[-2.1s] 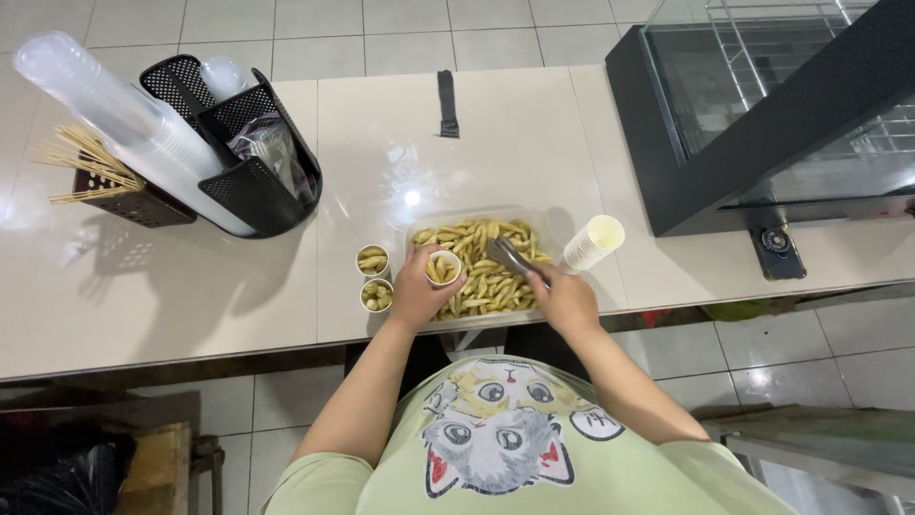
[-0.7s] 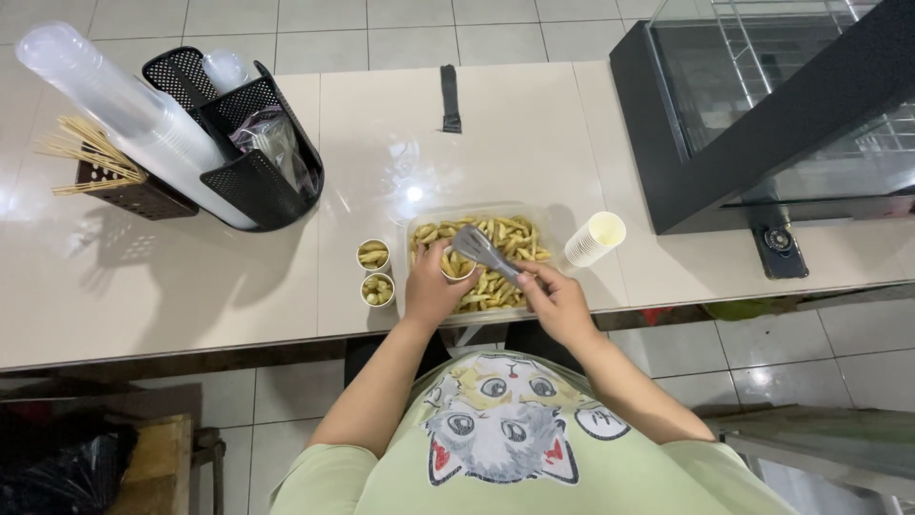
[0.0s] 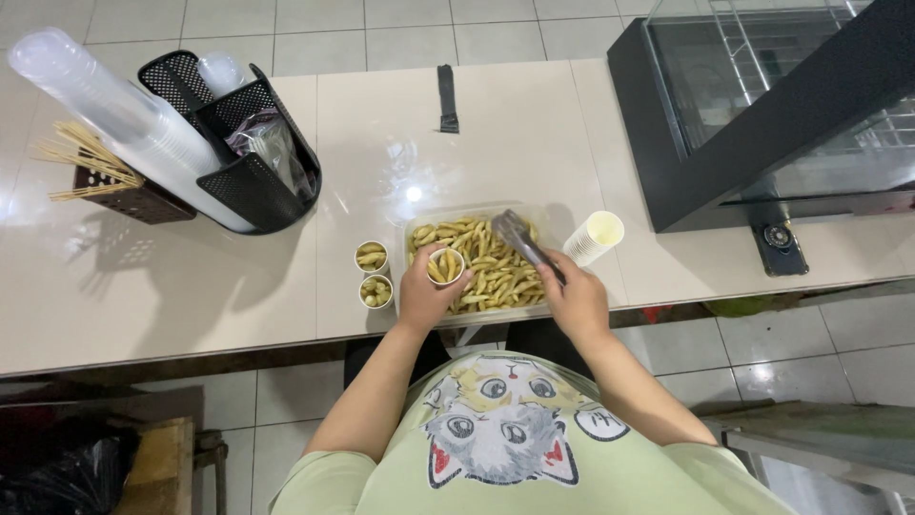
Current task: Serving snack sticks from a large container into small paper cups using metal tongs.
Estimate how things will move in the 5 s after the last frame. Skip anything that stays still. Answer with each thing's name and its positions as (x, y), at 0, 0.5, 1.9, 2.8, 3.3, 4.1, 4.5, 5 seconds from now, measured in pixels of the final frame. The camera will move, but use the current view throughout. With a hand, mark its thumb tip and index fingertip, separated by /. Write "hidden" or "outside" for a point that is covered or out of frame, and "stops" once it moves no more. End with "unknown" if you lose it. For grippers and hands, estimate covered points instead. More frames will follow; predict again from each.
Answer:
metal tongs: (526, 246) (503, 286) (546, 247) (514, 239) (516, 252) (513, 246) (493, 265) (522, 248)
right hand: (541, 267)/(546, 252) (513, 302)/(517, 285) (555, 268)/(560, 253) (528, 262)/(531, 245) (532, 273)/(535, 256) (527, 266)/(529, 245) (521, 286)/(512, 267) (540, 270)/(540, 250)

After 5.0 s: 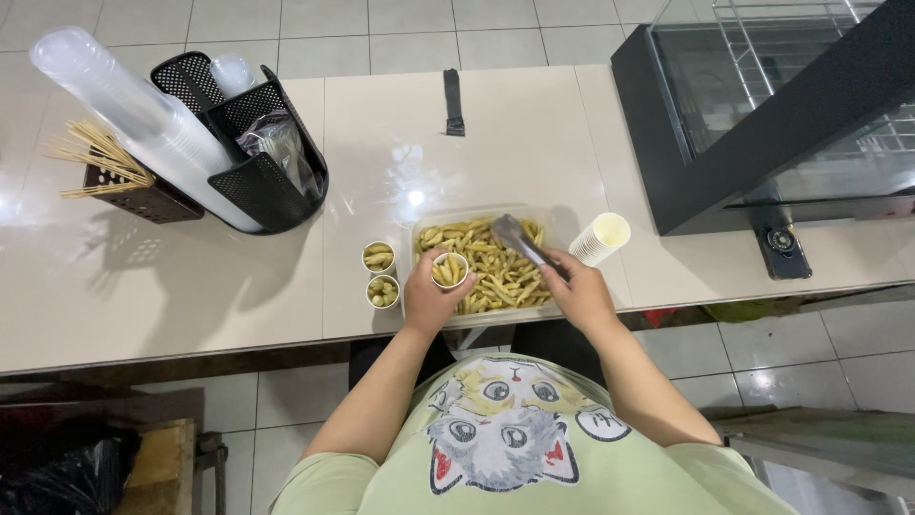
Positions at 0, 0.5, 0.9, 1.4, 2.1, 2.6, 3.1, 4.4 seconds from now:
metal tongs: (526, 248) (534, 258) (552, 252) (513, 259) (524, 300) (488, 300) (494, 278) (524, 275)
right hand: (543, 269)/(544, 250) (543, 276)/(548, 257) (555, 268)/(562, 263) (525, 275)/(526, 265) (546, 308)/(539, 293) (500, 307)/(494, 297) (514, 296)/(511, 284) (533, 288)/(534, 278)

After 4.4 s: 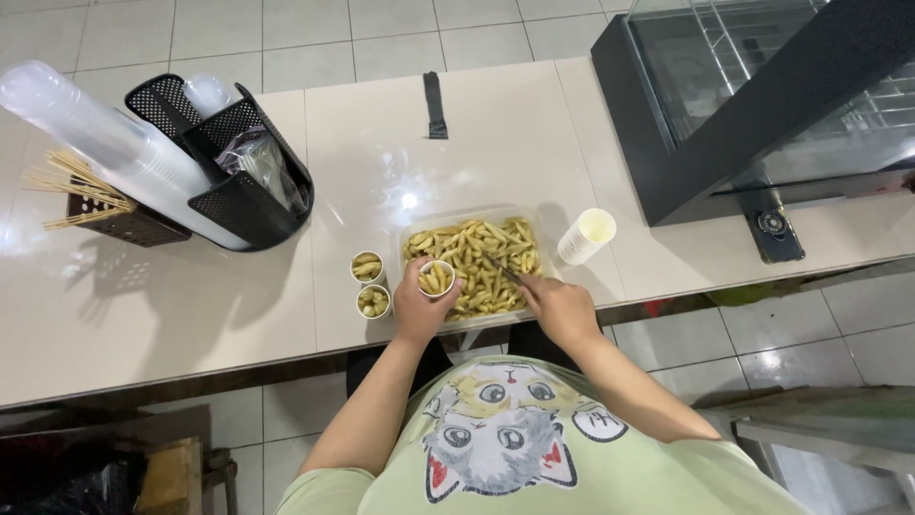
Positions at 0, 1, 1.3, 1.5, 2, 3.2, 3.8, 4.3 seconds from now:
metal tongs: (513, 278) (525, 250) (537, 254) (500, 269) (484, 289) (484, 286) (515, 257) (505, 256)
right hand: (522, 290)/(523, 279) (539, 274)/(538, 260) (549, 277)/(551, 266) (517, 291)/(512, 276) (505, 306)/(498, 292) (506, 301)/(502, 289) (529, 272)/(529, 260) (520, 269)/(522, 254)

